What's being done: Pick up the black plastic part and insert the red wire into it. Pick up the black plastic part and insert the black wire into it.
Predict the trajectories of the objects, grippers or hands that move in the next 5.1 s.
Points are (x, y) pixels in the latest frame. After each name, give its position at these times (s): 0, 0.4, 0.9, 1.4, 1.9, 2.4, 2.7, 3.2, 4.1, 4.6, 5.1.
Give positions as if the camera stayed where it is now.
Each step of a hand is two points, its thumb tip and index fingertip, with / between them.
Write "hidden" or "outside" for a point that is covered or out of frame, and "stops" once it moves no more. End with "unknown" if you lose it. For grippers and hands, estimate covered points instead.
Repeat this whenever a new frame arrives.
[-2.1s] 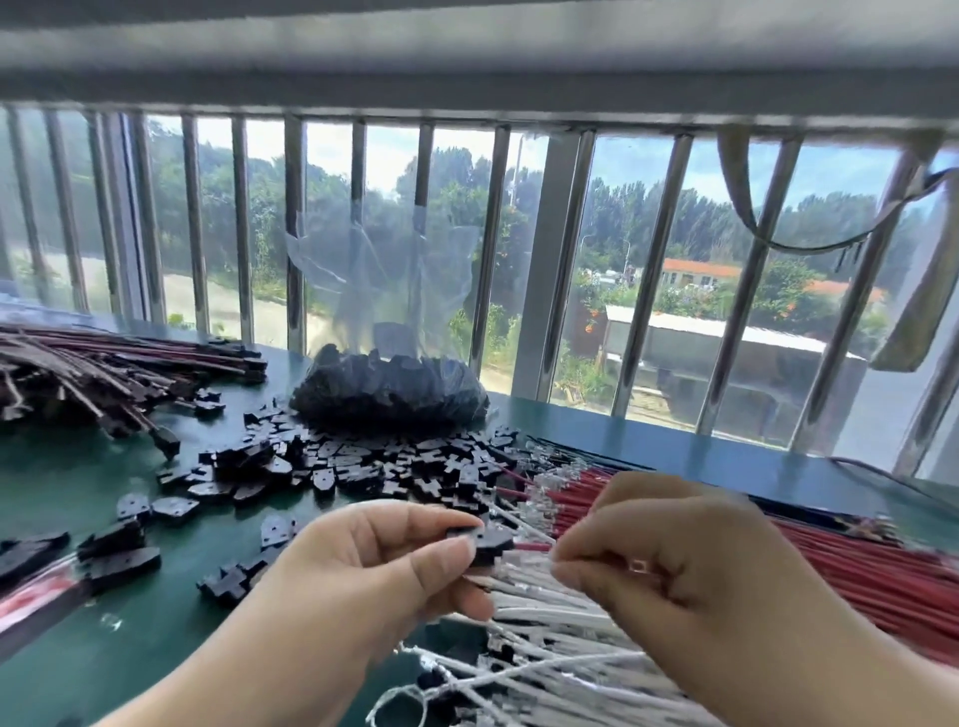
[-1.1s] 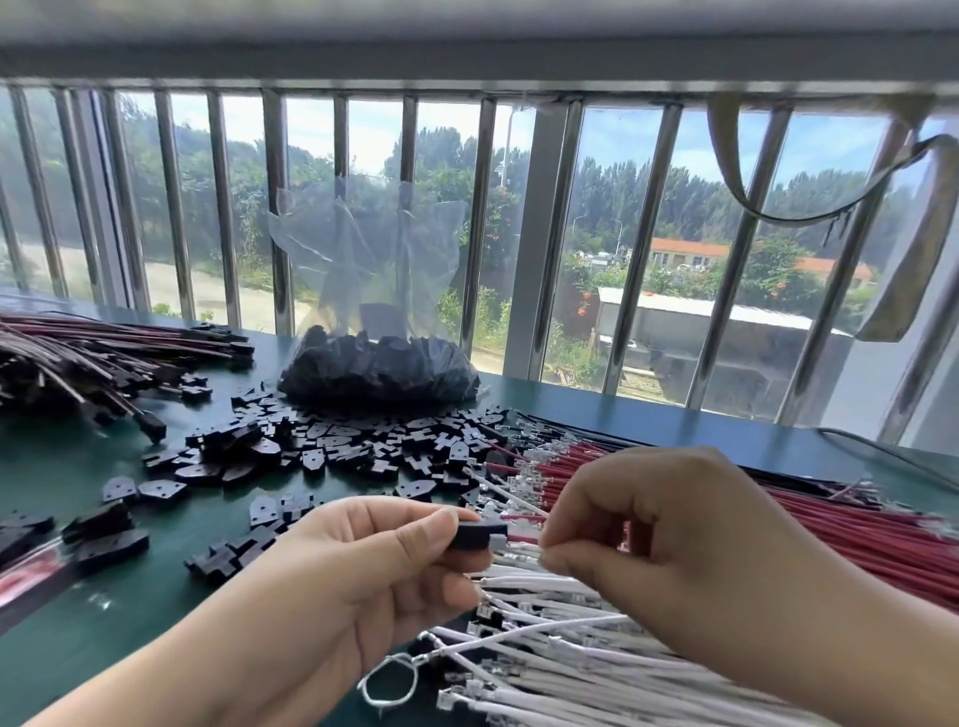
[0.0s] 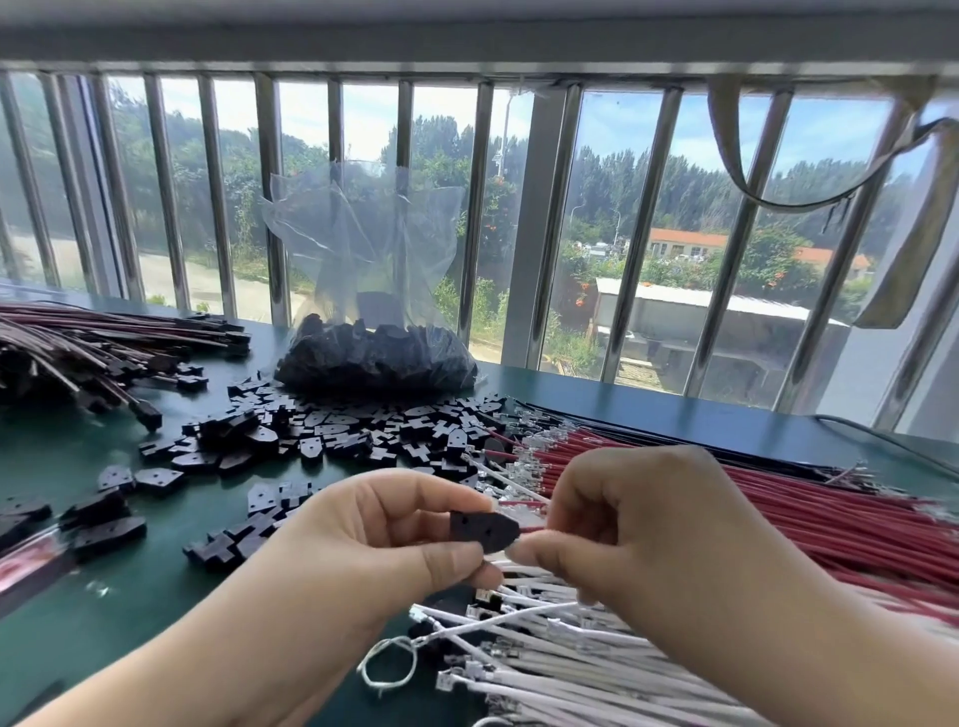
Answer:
black plastic connector: (484, 529) (469, 540) (479, 562) (461, 542) (449, 550) (477, 557) (477, 558) (483, 562) (496, 552) hidden hidden
red wire: (533, 531) (508, 535) (668, 551) (651, 549) (647, 550) (544, 574) (543, 575) (537, 582) (535, 564) hidden hidden
black wire: hidden hidden hidden (629, 436) (622, 451) (646, 550) (643, 558) (550, 569) (529, 541) hidden hidden
left hand: (501, 593)/(500, 535) (465, 597)/(480, 554) (490, 606)/(473, 521) (474, 593)/(465, 541) (484, 624)/(460, 561) (499, 653)/(479, 567) (479, 639)/(480, 561) (506, 666)/(497, 564) (510, 611)/(489, 539) outside (397, 531)/(414, 476)
right hand: (489, 560)/(544, 545) (513, 567)/(538, 581) (626, 384)/(632, 430) (643, 444)/(644, 449) (597, 464)/(591, 448) (548, 564)/(534, 563) (548, 577)/(539, 576) (530, 598)/(533, 583) (528, 553)/(548, 577) (688, 713)/outside (594, 701)/(555, 622)

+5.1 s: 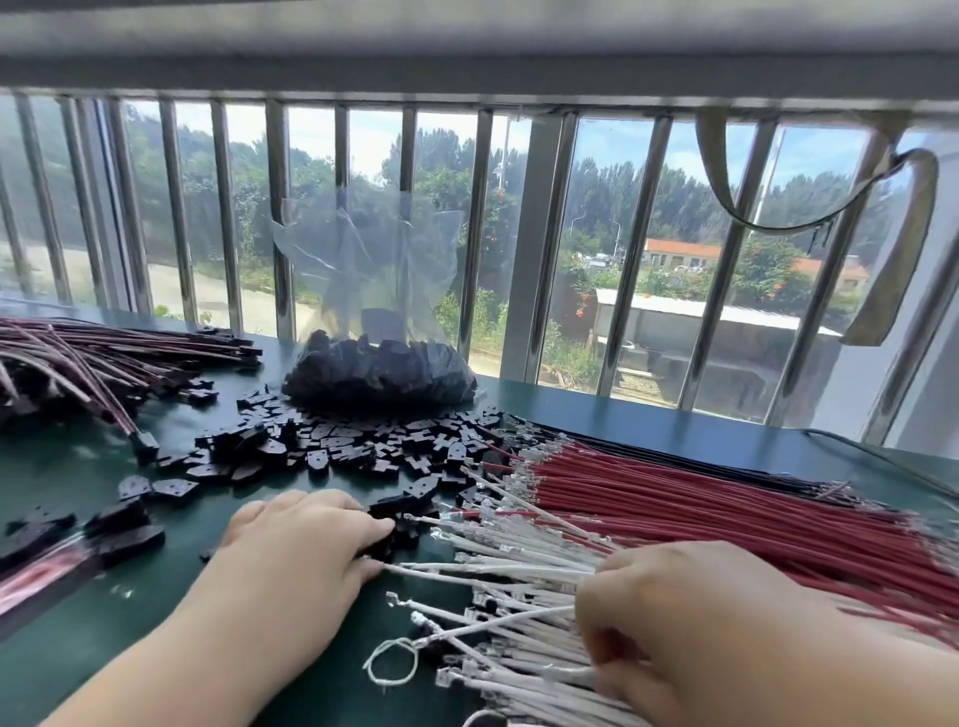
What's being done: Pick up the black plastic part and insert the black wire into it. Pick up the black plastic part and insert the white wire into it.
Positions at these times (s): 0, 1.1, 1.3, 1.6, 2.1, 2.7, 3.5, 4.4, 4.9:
black plastic connector: hidden (355, 528) (414, 520) (480, 589) (481, 581) (496, 592) (509, 586) (488, 563) (511, 596)
white wire: hidden hidden hidden (616, 609) (534, 609) (537, 609) (539, 600) (539, 594) (540, 614)
left hand: (401, 538)/(418, 486) (387, 518)/(359, 524) (437, 523)/(445, 504) (495, 687)/(520, 560) (482, 602)/(518, 549) (519, 663)/(517, 579) (536, 614)/(503, 560) (495, 606)/(527, 544) (516, 630)/(524, 585)
right hand: (582, 691)/(548, 622) (556, 581)/(576, 590) (552, 592)/(548, 584) (540, 605)/(536, 604) (541, 609)/(537, 604) (536, 612)/(541, 611) (533, 609)/(537, 612) (536, 601)/(541, 603) (540, 627)/(552, 632)

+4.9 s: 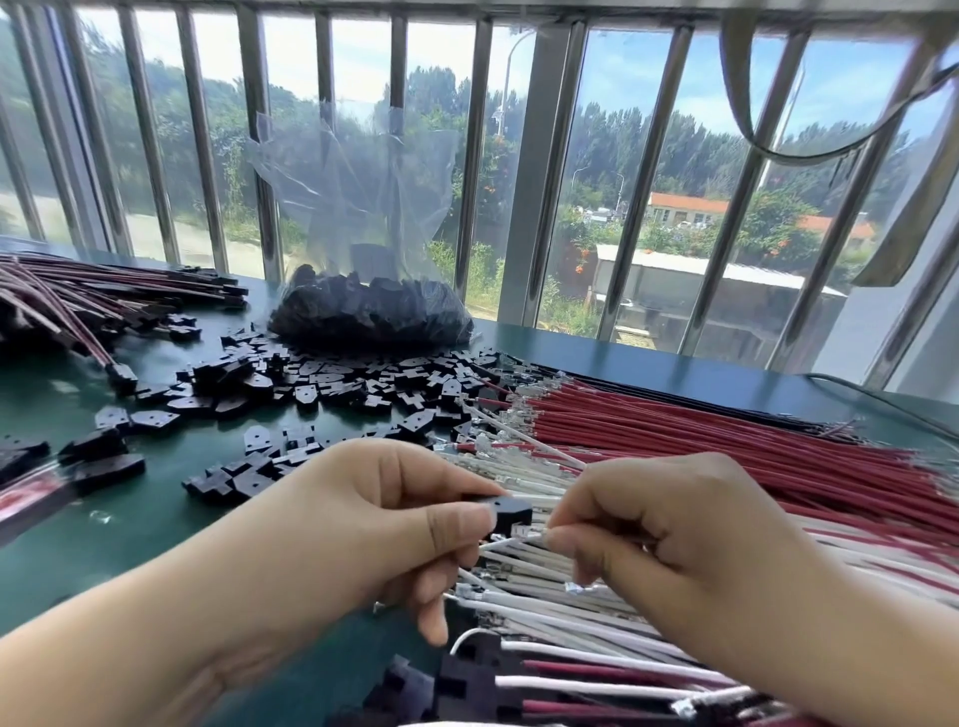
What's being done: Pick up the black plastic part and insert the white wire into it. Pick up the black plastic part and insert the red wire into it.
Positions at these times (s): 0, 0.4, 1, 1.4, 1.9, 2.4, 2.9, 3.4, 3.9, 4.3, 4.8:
black plastic connector: (506, 516) (505, 537) (497, 518) (513, 533) (478, 498) (479, 497) (477, 492) (483, 492) (493, 496) (490, 507) (496, 501)
white wire: (536, 535) (543, 556) (540, 532) (548, 542) (650, 508) (646, 516) (644, 513) (552, 507) (545, 505) (540, 525) (560, 519)
red wire: hidden hidden hidden hidden (623, 461) (660, 421) (601, 410) (653, 489) (562, 492) (553, 508) (548, 500)
left hand: (511, 547)/(520, 508) (513, 587)/(544, 528) (536, 551)/(521, 503) (550, 577)/(539, 543) (475, 537)/(495, 521) (478, 537)/(494, 514) (484, 531)/(500, 502) (493, 525)/(506, 492) (495, 533)/(510, 484) (500, 531)/(510, 497) (520, 555)/(513, 498)
right hand: (536, 546)/(548, 553) (529, 550)/(533, 578) (539, 532)/(533, 554) (534, 559)/(550, 582) (623, 460)/(617, 459) (610, 429)/(584, 415) (603, 427)/(570, 387) (549, 496)/(559, 517) (542, 493)/(549, 507) (546, 519)/(556, 533) (558, 451)/(526, 503)

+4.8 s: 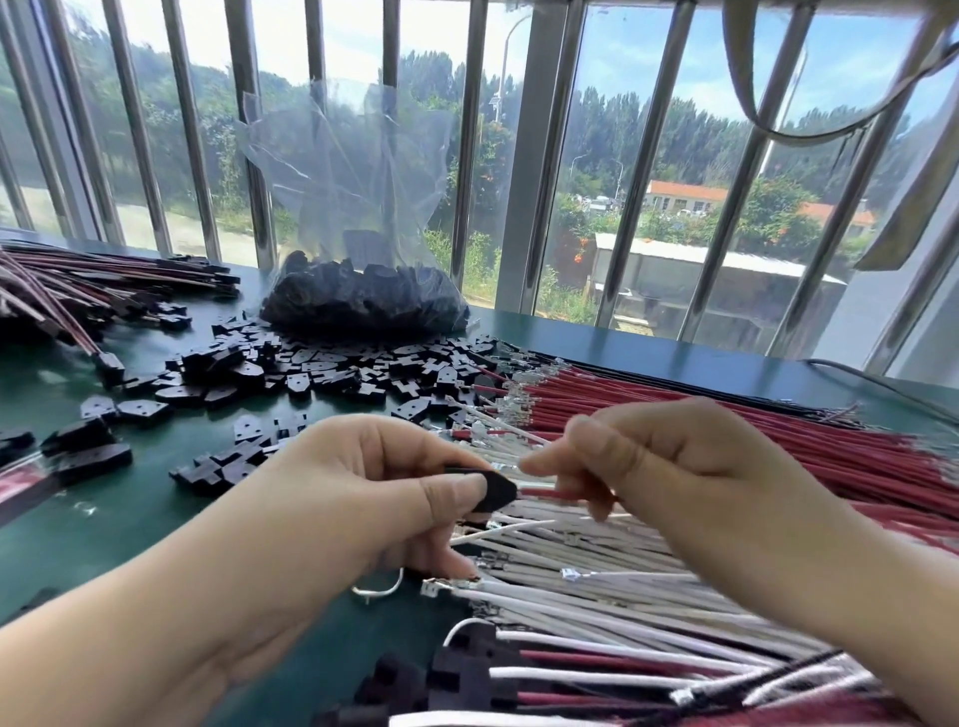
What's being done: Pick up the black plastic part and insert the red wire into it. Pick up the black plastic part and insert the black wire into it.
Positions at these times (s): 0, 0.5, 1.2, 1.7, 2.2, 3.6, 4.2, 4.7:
black plastic connector: (489, 489) (479, 507) (478, 494) (467, 489) (482, 488) (506, 494) (517, 497) hidden
red wire: (542, 487) (522, 514) (644, 490) (662, 486) (566, 496) hidden hidden hidden
black wire: hidden hidden (611, 373) (633, 374) (663, 458) (652, 489) (659, 502) hidden
left hand: (512, 543)/(506, 486) (503, 553)/(504, 506) (498, 507)/(502, 474) (493, 545)/(483, 486) (500, 569)/(500, 482) (540, 598)/(521, 489) (540, 588)/(506, 496) (424, 420)/(400, 443)
right hand: (552, 436)/(519, 490) (515, 530)/(521, 528) (621, 370)/(621, 378) (643, 371)/(642, 398) (571, 498)/(561, 475) (523, 517)/(535, 516) (524, 500)/(555, 505) (627, 587)/(554, 577)

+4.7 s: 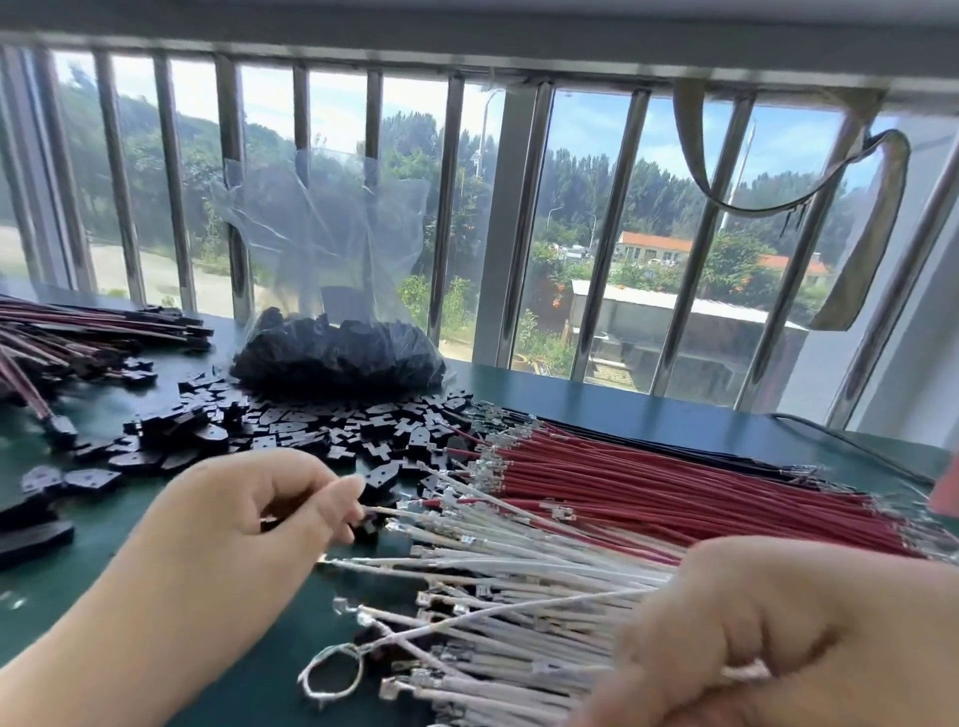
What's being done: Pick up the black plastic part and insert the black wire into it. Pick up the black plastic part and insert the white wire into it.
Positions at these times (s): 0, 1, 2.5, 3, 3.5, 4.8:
black plastic connector: hidden hidden (454, 608) (470, 593) (483, 622) (485, 623)
white wire: hidden hidden (596, 654) (614, 625) (533, 643) (541, 636)
left hand: (388, 500)/(362, 524) (320, 529)/(272, 486) (459, 551)/(484, 549) (487, 697)/(493, 580) outside/(498, 621) outside/(476, 652)
right hand: (591, 698)/(515, 690) (559, 597)/(506, 540) (499, 672)/(507, 630) (533, 656)/(518, 618) (529, 659)/(514, 638) (538, 644)/(535, 674)

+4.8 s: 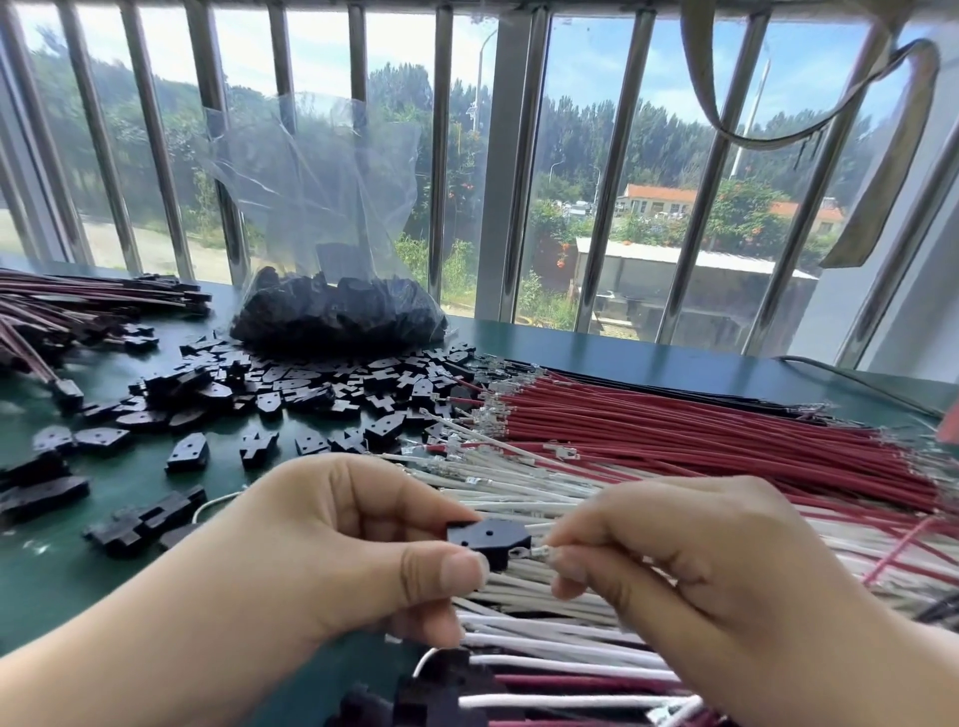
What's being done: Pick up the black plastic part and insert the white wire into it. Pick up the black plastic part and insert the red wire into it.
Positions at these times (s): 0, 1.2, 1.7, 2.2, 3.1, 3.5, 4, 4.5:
black plastic connector: (489, 540) (514, 574) (468, 532) (478, 536) (467, 528) (473, 532) (498, 561) (500, 567)
white wire: (545, 555) (554, 582) (621, 517) (664, 522) (538, 539) (535, 548) hidden hidden
red wire: hidden hidden (594, 471) (687, 395) (553, 518) (551, 533) (532, 564) (536, 573)
left hand: outside/(482, 571) (510, 637)/(532, 583) (458, 591)/(472, 560) (483, 602)/(475, 568) (473, 625)/(478, 533) (478, 647)/(475, 569) (519, 619)/(502, 552) (513, 634)/(504, 556)
right hand: (542, 560)/(541, 590) (557, 579)/(550, 600) (593, 470)/(587, 467) (635, 392)/(640, 407) (539, 515)/(533, 514) (550, 552)/(552, 550) (526, 580)/(532, 565) (517, 578)/(547, 570)

